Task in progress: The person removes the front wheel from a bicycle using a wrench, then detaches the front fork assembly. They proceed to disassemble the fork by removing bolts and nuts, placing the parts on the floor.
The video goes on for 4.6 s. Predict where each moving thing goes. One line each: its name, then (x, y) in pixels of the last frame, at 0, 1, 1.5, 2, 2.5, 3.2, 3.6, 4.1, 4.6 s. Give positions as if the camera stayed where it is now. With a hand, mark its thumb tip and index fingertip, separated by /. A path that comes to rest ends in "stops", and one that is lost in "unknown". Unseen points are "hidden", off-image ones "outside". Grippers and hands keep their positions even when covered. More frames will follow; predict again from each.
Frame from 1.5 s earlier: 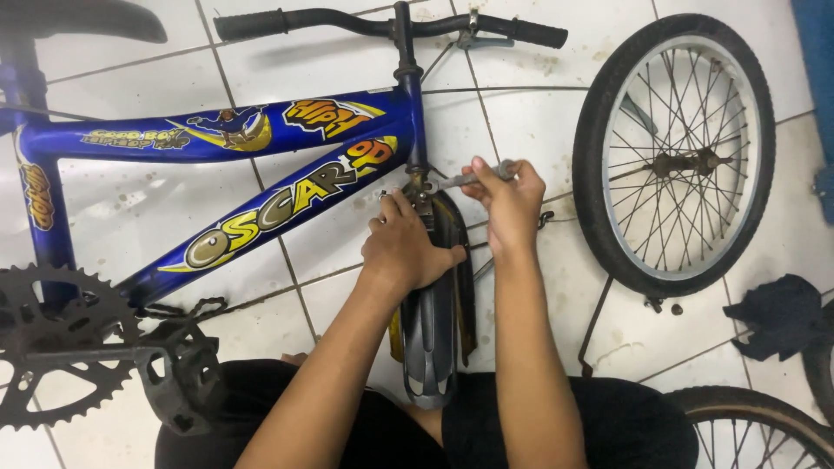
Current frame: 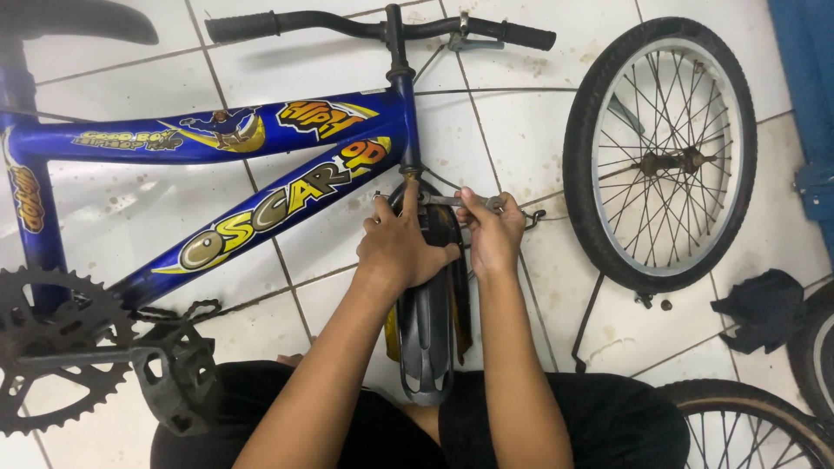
silver open-ended wrench: (461, 202) (458, 184) (432, 152) (428, 141) (478, 193) (460, 196) (460, 193) (453, 169) (412, 151)
left hand: (457, 252)/(406, 185) (457, 251)/(399, 180) (458, 252)/(392, 182) stops
right hand: (465, 189)/(492, 204) (454, 171)/(474, 177) (415, 149)/(437, 133) (410, 132)/(432, 124) (479, 178)/(494, 189) (464, 183)/(480, 192) (461, 182)/(483, 189) (442, 164)/(469, 138) (397, 161)/(404, 115)

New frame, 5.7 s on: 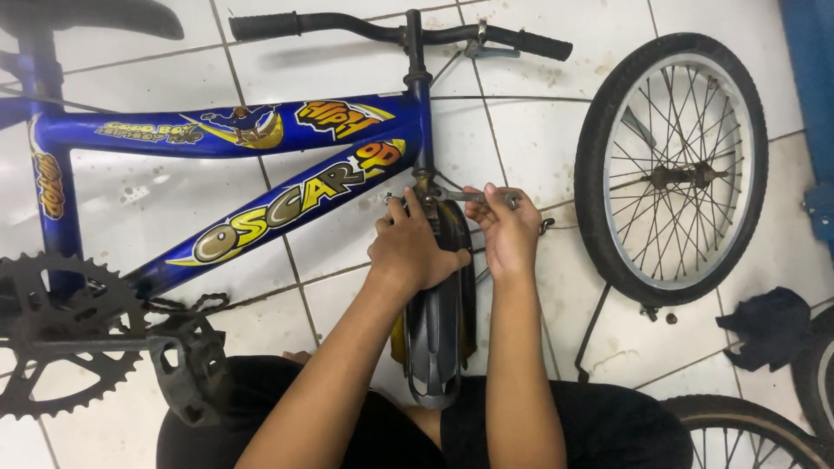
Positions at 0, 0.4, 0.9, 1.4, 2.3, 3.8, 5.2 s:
silver open-ended wrench: (477, 197) (471, 203) (464, 188) (433, 164) (476, 189) (469, 188) (447, 160)
right hand: (491, 186)/(497, 195) (484, 194)/(490, 200) (469, 173)/(477, 175) (422, 151)/(427, 125) (487, 171)/(501, 175) (474, 174)/(486, 176) (436, 153)/(451, 121)

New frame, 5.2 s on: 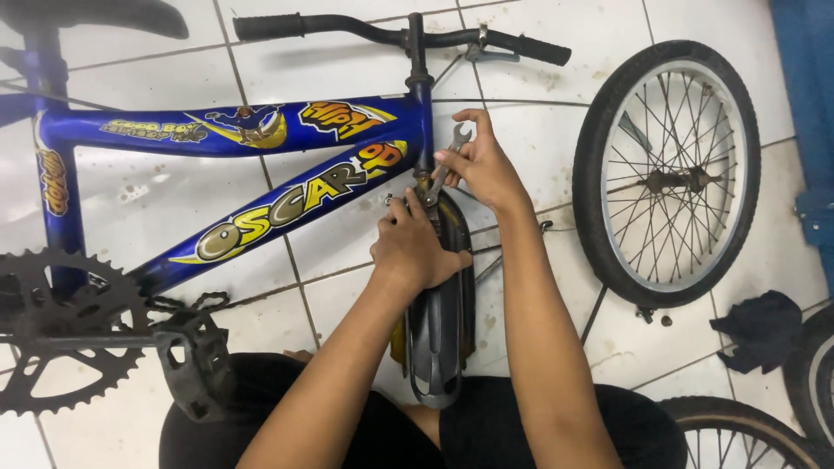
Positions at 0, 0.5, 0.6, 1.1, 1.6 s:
silver open-ended wrench: (448, 160) (407, 169) (412, 161) (485, 197) (472, 202)
right hand: (438, 152)/(453, 121) (388, 170)/(398, 164) (395, 157)/(406, 153) (493, 183)/(503, 193) (482, 190)/(493, 197)

